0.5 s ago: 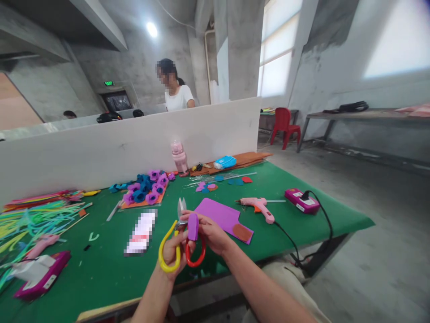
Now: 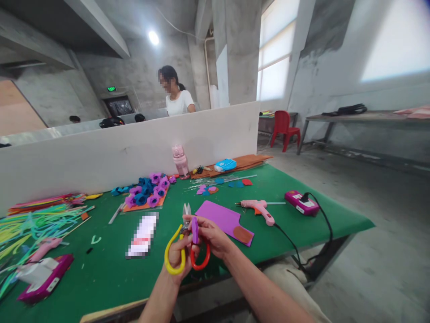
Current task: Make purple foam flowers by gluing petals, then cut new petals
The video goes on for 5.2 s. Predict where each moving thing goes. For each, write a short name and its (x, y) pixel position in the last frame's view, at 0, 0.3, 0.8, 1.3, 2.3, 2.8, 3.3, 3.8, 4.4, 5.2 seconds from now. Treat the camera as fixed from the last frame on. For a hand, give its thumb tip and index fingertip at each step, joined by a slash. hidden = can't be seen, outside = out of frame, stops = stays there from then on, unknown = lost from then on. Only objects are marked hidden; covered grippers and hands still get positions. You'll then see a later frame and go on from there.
scissors with yellow and red handles: (187, 233) (171, 229) (172, 232) (182, 239) (193, 263) (193, 261) (193, 260) stops
small folded purple foam piece: (195, 231) (192, 224) (195, 226) (206, 231) (216, 205) (214, 207) (214, 207) stops
left hand: (196, 236)/(193, 229) (188, 228)/(177, 215) (192, 234)/(178, 217) (202, 247)/(190, 224) (200, 271)/(207, 254) (200, 267)/(206, 249) (201, 267)/(206, 249) (201, 265)/(209, 250) stops
right hand: (192, 229)/(186, 218) (201, 212)/(194, 217) (196, 226)/(192, 225) (204, 231)/(203, 231) (216, 205)/(217, 206) (214, 206)/(215, 208) (213, 207)/(215, 208) stops

